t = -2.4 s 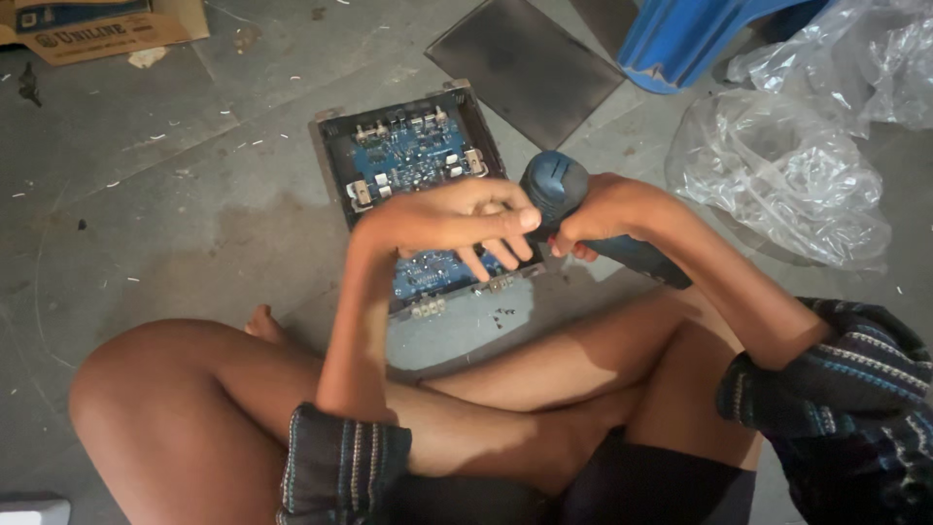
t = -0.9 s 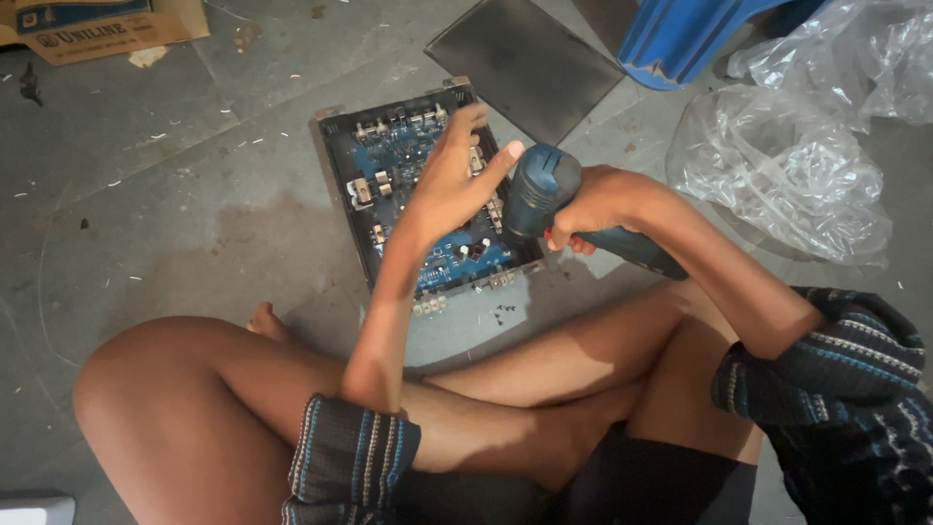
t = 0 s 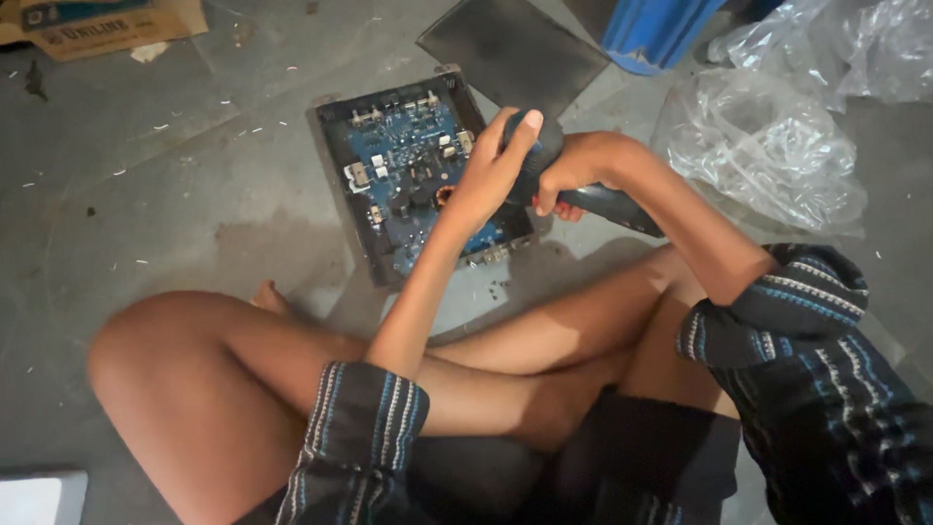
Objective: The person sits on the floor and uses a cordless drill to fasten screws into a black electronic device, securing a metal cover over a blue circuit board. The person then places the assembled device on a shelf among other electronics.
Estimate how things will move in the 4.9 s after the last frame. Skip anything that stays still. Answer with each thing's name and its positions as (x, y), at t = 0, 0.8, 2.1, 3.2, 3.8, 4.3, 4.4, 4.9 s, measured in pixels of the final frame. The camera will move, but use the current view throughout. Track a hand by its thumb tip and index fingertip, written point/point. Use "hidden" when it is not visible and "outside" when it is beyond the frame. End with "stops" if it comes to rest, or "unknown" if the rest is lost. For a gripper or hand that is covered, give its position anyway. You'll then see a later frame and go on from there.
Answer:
blue cordless drill: (542, 163) (537, 162) (542, 164) (552, 164) (542, 153) (466, 210) (483, 203) (637, 209)
left hand: (532, 119)/(538, 133) (530, 120)/(538, 120) (529, 130)/(538, 109) (457, 166)/(430, 164) (368, 173)/(358, 172) (369, 196)/(357, 193) (358, 193)/(347, 189) (464, 257)/(469, 249)
right hand: (542, 210)/(541, 205) (541, 211)/(546, 208) (541, 217)/(544, 210) (553, 218)/(515, 188) (546, 215)/(537, 181) (451, 260)/(430, 211) (463, 255)/(447, 204) (613, 220)/(601, 220)

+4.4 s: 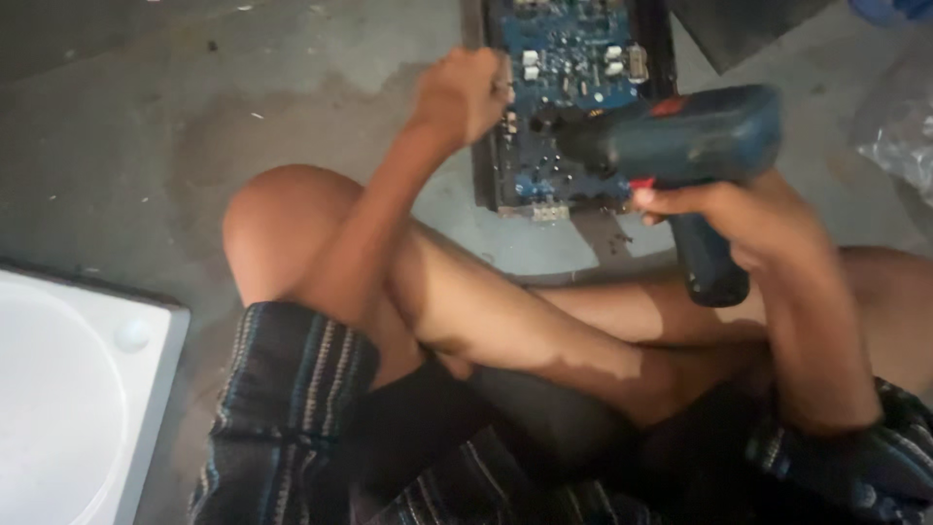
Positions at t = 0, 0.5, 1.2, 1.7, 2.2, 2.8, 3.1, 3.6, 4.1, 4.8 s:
blue cordless drill: (692, 146) (856, 198) (830, 195) (764, 212) (752, 215) (762, 187) (723, 146) (653, 158) (645, 170) (641, 170)
small screw: hidden hidden hidden (604, 129) (606, 131) (589, 132) (551, 139) hidden hidden hidden
left hand: (506, 95)/(494, 87) (612, 201)/(620, 194) (611, 249)/(618, 244) (595, 128)/(601, 125) (595, 121)/(600, 122) (580, 130)/(588, 119) (533, 144)/(558, 133) (524, 159)/(543, 147) (521, 173)/(541, 158) (521, 164)/(532, 153)
right hand: (641, 202)/(639, 136) (817, 204)/(793, 199) (788, 207)/(774, 198) (712, 250)/(697, 224) (701, 253)/(684, 222) (713, 229)/(704, 201) (677, 200)/(671, 123) (626, 209)/(613, 186) (618, 222)/(607, 201) (614, 221)/(604, 204)

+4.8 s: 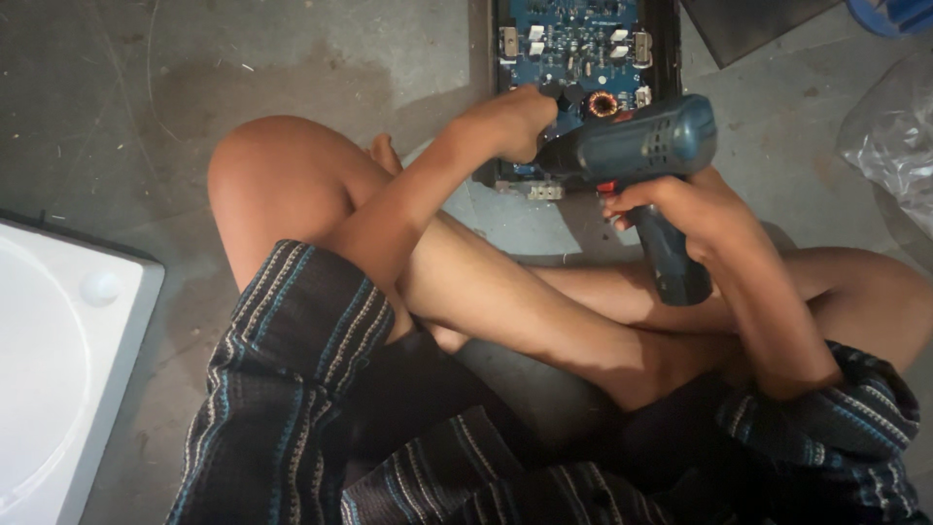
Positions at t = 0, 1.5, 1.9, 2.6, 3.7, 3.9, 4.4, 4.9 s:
blue cordless drill: (646, 152) (584, 85) (585, 89) (584, 94) (836, 65) (853, 102) (797, 137) (786, 139)
left hand: (522, 141)/(533, 132) outside/(612, 27) (623, 7)/(612, 35) (621, 18)/(609, 40) (502, 46)/(456, 40) (513, 80)/(472, 68) (493, 87)/(479, 80) (489, 69)/(467, 63)
right hand: (615, 202)/(605, 184) (591, 146)/(615, 139) (593, 149)/(597, 141) (592, 155)/(591, 146) (783, 110)/(841, 69) (800, 130)/(846, 101) (771, 164)/(843, 102) (768, 173)/(836, 108)

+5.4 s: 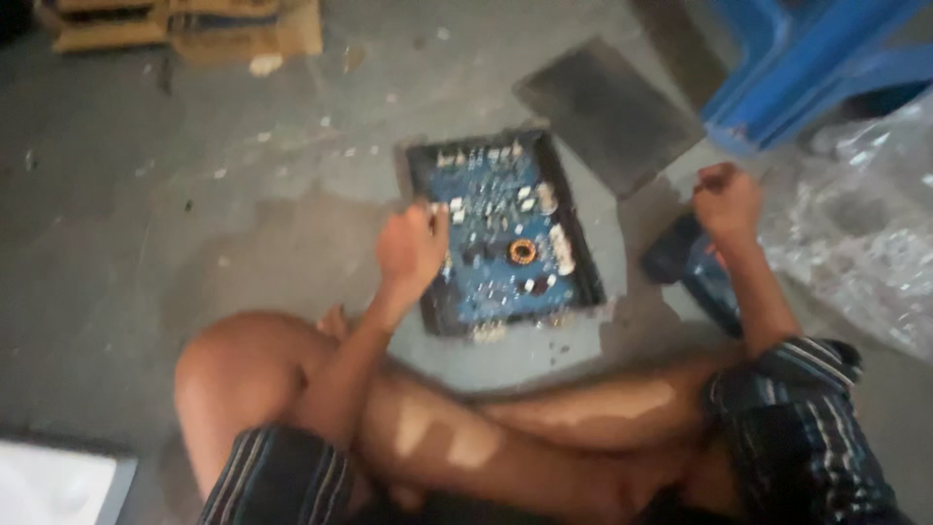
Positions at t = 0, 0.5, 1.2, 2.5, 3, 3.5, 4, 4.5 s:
black metal cover plate: (609, 115) (601, 122) (578, 130) (573, 121) (616, 91) (533, 168) (511, 233) (508, 239)
left hand: (447, 203)/(431, 217) (464, 212)/(441, 217) (464, 214)/(445, 223) (461, 216)/(445, 220) (458, 218)/(445, 228) (443, 184)/(436, 201) (392, 182)/(380, 188) (408, 202)/(387, 196)
right hand: (705, 184)/(704, 172) (699, 156)/(699, 140) (674, 148)/(678, 151) (657, 126)/(658, 142) (682, 84)/(691, 105) (569, 244)/(574, 238) (447, 290)/(454, 289) (614, 275)/(622, 272)

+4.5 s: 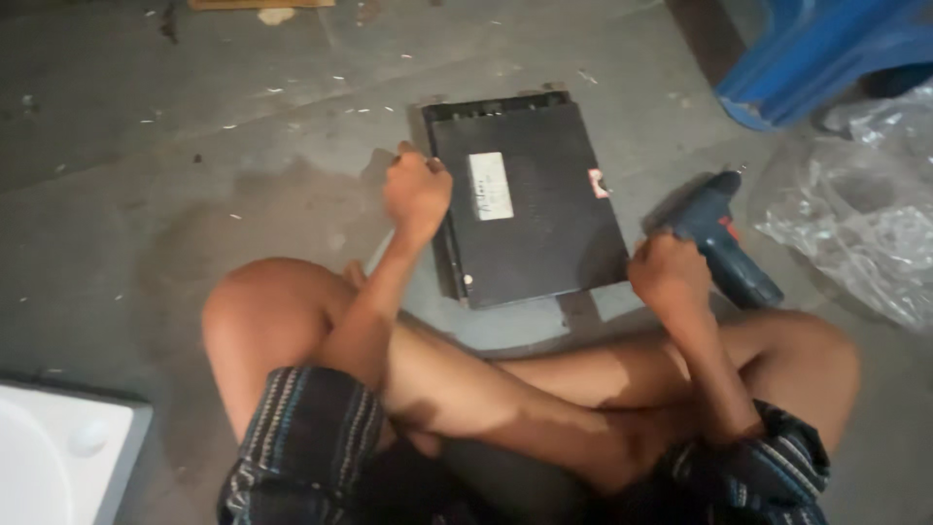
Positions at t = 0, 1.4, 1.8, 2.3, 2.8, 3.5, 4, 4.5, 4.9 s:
black metal cover plate: (534, 203) (529, 181) (536, 183) (535, 185) (532, 181) (534, 182) (529, 181) (518, 190) (518, 189)
left hand: (435, 160)/(413, 153) (422, 159)/(414, 152) (430, 164)/(424, 158) (439, 173)/(430, 165) (443, 174)/(428, 166) (447, 170)/(429, 166) (447, 175)/(428, 166) (443, 170)/(420, 172) (491, 180)/(468, 186)
right hand: (638, 241)/(646, 240) (630, 233)/(619, 220) (632, 234)/(621, 223) (636, 233)/(626, 224) (626, 233)/(618, 221) (631, 233)/(623, 222) (619, 239)/(616, 229) (642, 233)/(647, 223) (659, 245)/(655, 237)

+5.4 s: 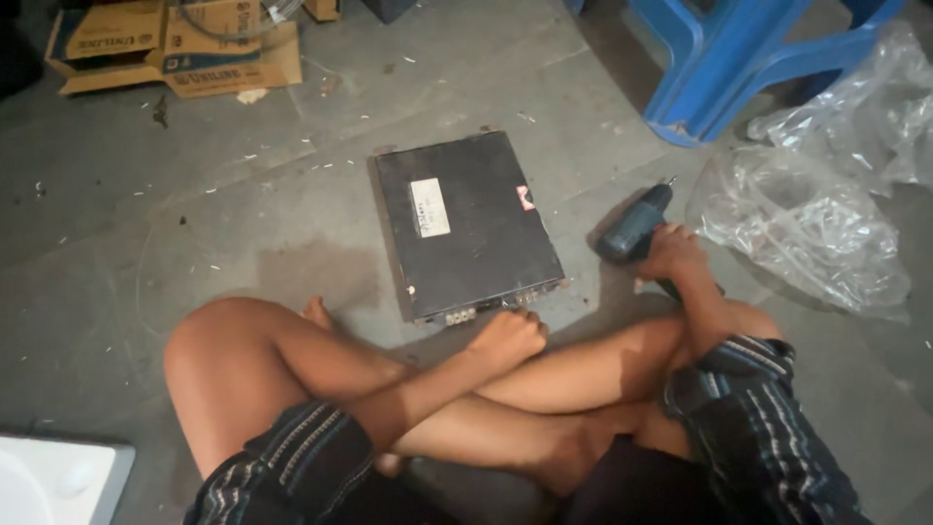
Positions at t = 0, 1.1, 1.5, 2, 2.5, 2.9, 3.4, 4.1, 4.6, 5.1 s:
blue cordless drill: (643, 233) (583, 227) (565, 244) (560, 247) (489, 235) (475, 240) (468, 241) (462, 239) (444, 228) (428, 233)
small screw: hidden (448, 209) (449, 228) (440, 245) hidden hidden hidden hidden hidden hidden
left hand: (528, 337)/(529, 331) (445, 215)/(446, 212) (446, 234)/(445, 235) (427, 249)/(432, 252) (426, 278)/(421, 254) (422, 275)/(423, 257) (416, 283)/(418, 263) (404, 277)/(412, 259) (432, 199)/(429, 207) (410, 191)/(412, 203)
right hand: (640, 283)/(673, 226) (570, 241)/(557, 227) (554, 257)/(540, 238) (556, 258)/(532, 254) (470, 263)/(457, 227) (454, 269)/(444, 232) (448, 270)/(451, 261) (441, 270)/(450, 269) (455, 286)/(482, 273) (450, 281)/(461, 281)

